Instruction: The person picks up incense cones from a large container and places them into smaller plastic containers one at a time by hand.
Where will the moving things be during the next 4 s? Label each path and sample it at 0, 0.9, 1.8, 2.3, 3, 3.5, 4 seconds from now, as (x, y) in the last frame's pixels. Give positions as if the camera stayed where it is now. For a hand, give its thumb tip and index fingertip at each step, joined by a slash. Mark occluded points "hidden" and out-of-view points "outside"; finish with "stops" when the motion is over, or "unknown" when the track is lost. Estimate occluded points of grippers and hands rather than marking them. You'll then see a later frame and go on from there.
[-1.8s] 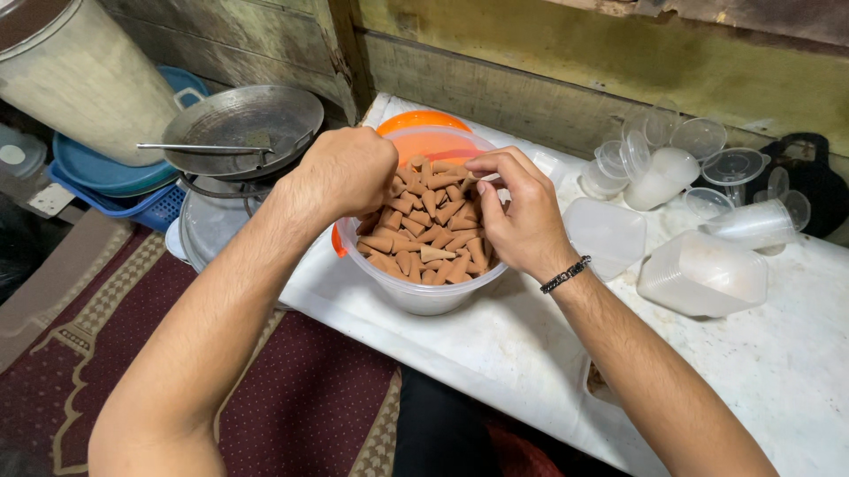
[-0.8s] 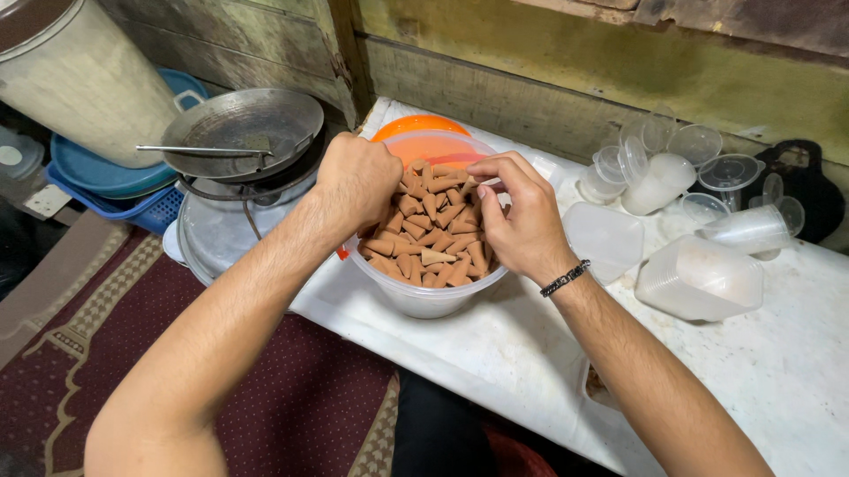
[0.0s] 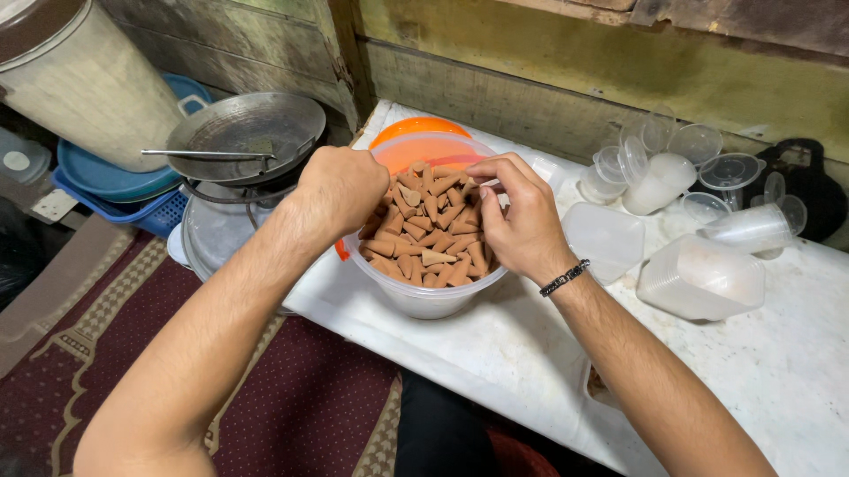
brown incense cone: hidden (666, 396) (640, 402) (609, 399) stops
left hand: (357, 201)/(360, 193) (651, 401)/(663, 388) (613, 341)/(625, 314) (605, 346)/(613, 336) (606, 346)/(612, 336) (619, 350)/(628, 327) (463, 279)/(471, 260)
right hand: (485, 187)/(470, 174) (714, 339)/(718, 308) (645, 408)/(640, 401) (620, 405)/(616, 402) (625, 401)/(616, 393) (650, 373)/(638, 361) (524, 271)/(507, 266)

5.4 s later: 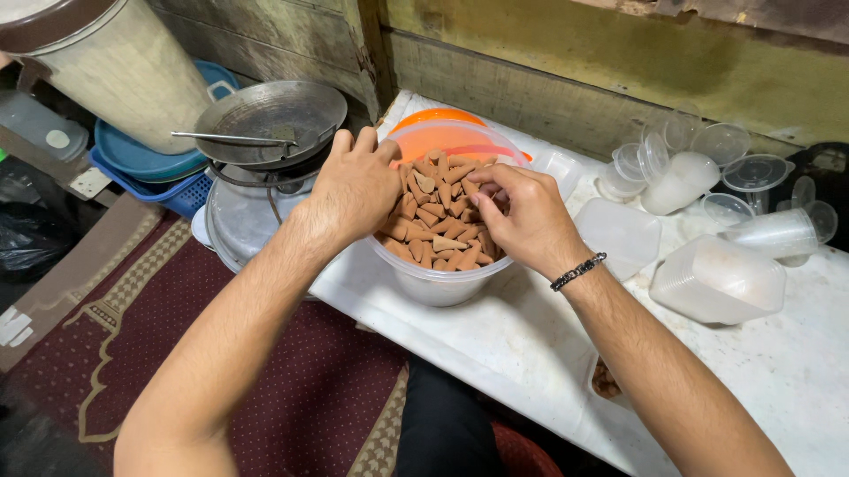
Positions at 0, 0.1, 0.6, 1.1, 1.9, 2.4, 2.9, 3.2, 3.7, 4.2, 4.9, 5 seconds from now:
brown incense cone: hidden hidden hidden hidden (696, 403) (641, 403) (627, 401) (627, 402) (641, 397) hidden hidden hidden
left hand: (386, 189)/(383, 184) (386, 194)/(385, 189) (392, 183)/(401, 161) (486, 229)/(516, 178) (658, 356)/(674, 322) (621, 347)/(627, 329) (620, 345)/(627, 332) (621, 345)/(627, 333) (620, 339)/(633, 323) (445, 188)/(461, 176) (428, 175)/(429, 166) (427, 178)/(425, 173)
right hand: (479, 196)/(470, 181) (480, 195)/(470, 180) (480, 194)/(471, 180) (565, 242)/(568, 224) (697, 415)/(688, 394) (652, 408)/(649, 411) (638, 408)/(633, 413) (642, 409)/(631, 405) (661, 377)/(649, 367) (505, 233)/(496, 230) (474, 201)/(462, 192) (474, 202)/(463, 192)

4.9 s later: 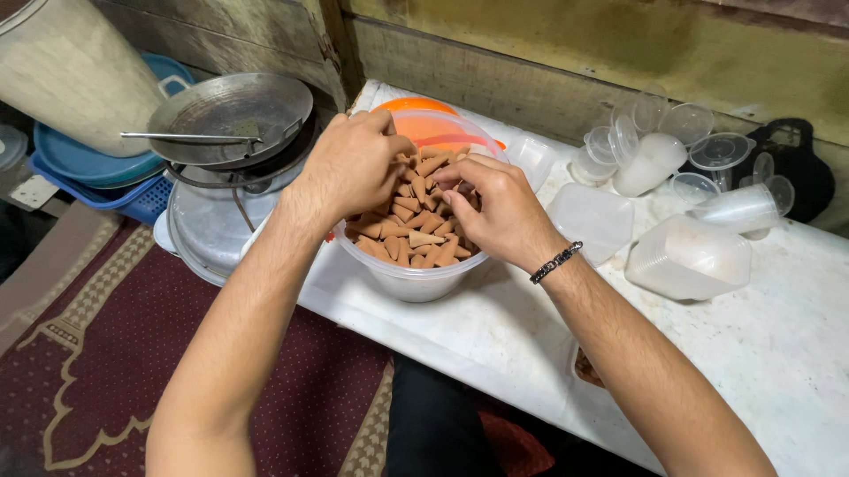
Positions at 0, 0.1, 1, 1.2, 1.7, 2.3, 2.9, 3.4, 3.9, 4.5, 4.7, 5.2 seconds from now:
brown incense cone: hidden hidden hidden hidden hidden hidden hidden hidden hidden hidden (581, 287) (672, 376)
left hand: (402, 169)/(403, 159) (402, 172)/(400, 167) (407, 174)/(410, 167) (423, 185)/(421, 174) (427, 196)/(428, 182) (451, 240)/(458, 214) (406, 243)/(403, 243) (398, 244)/(400, 242) (391, 249)/(393, 238) (443, 225)/(439, 212) (565, 300)/(559, 285) (658, 380)/(646, 368)
right hand: (452, 194)/(439, 185) (452, 195)/(440, 185) (455, 189)/(442, 177) (453, 187)/(442, 173) (472, 172)/(460, 140) (476, 162)/(470, 133) (472, 166)/(468, 132) (472, 166)/(467, 133) (471, 167)/(468, 134) (512, 183)/(511, 155) (603, 283)/(600, 266) (702, 391)/(693, 377)

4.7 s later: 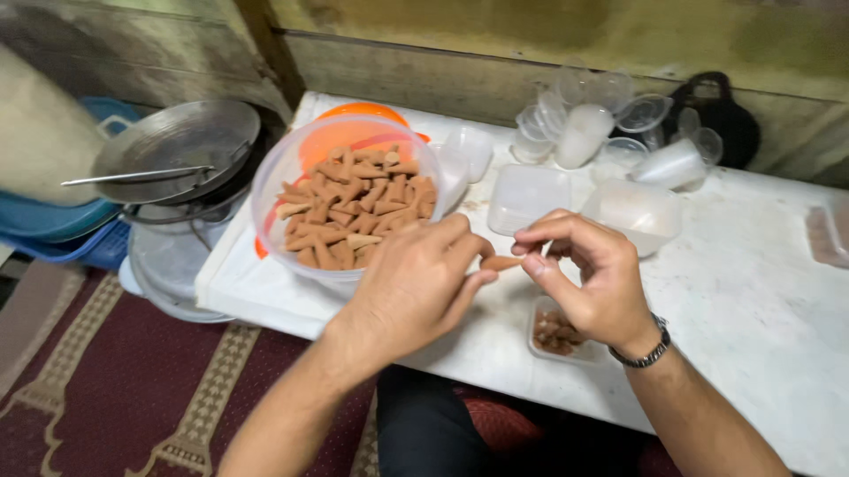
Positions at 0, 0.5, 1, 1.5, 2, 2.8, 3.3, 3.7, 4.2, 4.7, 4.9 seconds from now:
brown incense cone: (500, 262) (608, 333) (584, 350) (577, 355) (588, 355) hidden hidden hidden hidden (583, 350) (583, 350)
brown incense cone: hidden hidden hidden hidden hidden hidden hidden hidden (423, 217) (578, 306) (589, 315)
left hand: (488, 278)/(480, 264) (602, 339)/(591, 330) (566, 305)/(570, 291) (562, 302)/(569, 295) (559, 298)/(569, 295) (399, 226)/(407, 205) (363, 230)/(361, 218) (356, 220)/(350, 212) (423, 225)/(420, 210) (571, 318)/(579, 282) (580, 324)/(586, 276)
right hand: (522, 256)/(517, 240) (639, 342)/(629, 330) (604, 356)/(602, 354) (590, 355)/(589, 358) (597, 358)/(595, 355) (453, 228)/(441, 223) (396, 171)/(381, 136) (400, 174)/(382, 137) (493, 190)/(498, 155) (597, 316)/(594, 304) (593, 322)/(591, 318)

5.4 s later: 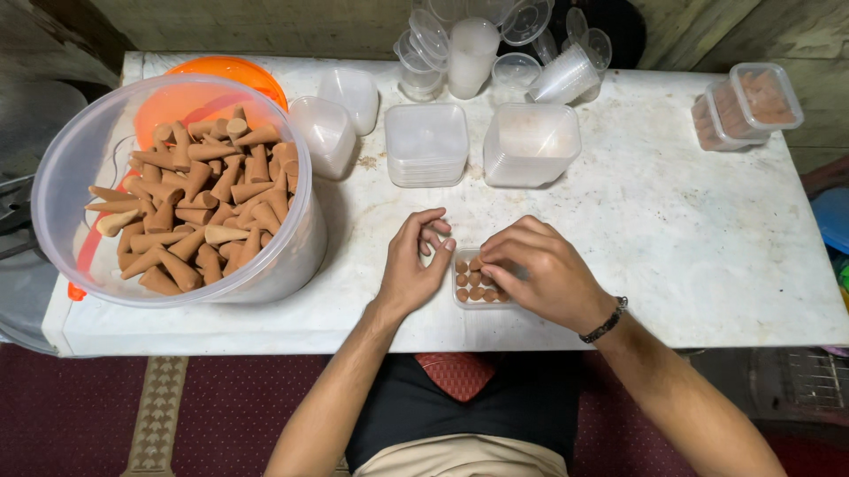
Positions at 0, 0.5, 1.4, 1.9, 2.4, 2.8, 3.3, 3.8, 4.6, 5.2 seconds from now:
brown incense cone: hidden hidden hidden hidden hidden hidden hidden hidden (484, 229) (501, 247)
left hand: (452, 243)/(444, 213) (452, 250)/(454, 222) (452, 248)/(454, 224) (451, 249)/(454, 225) (373, 275)/(370, 251) (91, 172)/(106, 150) (155, 168)/(119, 159) (141, 176)/(124, 149) (470, 226)/(464, 201) (453, 237)/(455, 221)
right hand: (484, 267)/(482, 263) (473, 274)/(473, 269) (475, 271)/(476, 266) (478, 271)/(480, 264) (403, 243)/(398, 234) (201, 170)/(168, 167) (204, 152)/(156, 142) (204, 154)/(157, 140) (500, 238)/(498, 214) (513, 259)/(509, 238)

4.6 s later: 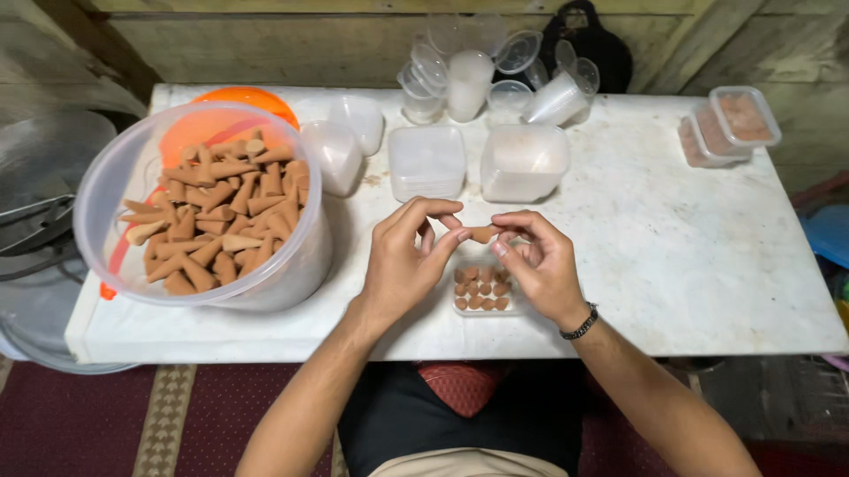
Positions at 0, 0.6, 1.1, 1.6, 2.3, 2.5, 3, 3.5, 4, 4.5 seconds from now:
brown incense cone: (482, 235) (498, 251) (480, 273) (478, 273) (484, 274) (476, 273) stops
left hand: (468, 230)/(462, 207) (455, 246)/(456, 231) (470, 266)/(467, 237) (467, 267)/(468, 237) (469, 266)/(469, 239) (464, 257)/(462, 233) (243, 226)/(224, 187) (140, 174)/(153, 152) (239, 198)/(233, 187) (233, 183)/(220, 160)
right hand: (497, 244)/(495, 222) (510, 263)/(506, 243) (494, 282)/(492, 278) (488, 286)/(490, 283) (497, 288)/(497, 276) (491, 280)/(491, 267) (323, 201)/(313, 197) (217, 177)/(203, 175) (227, 174)/(214, 167) (231, 172)/(214, 160)

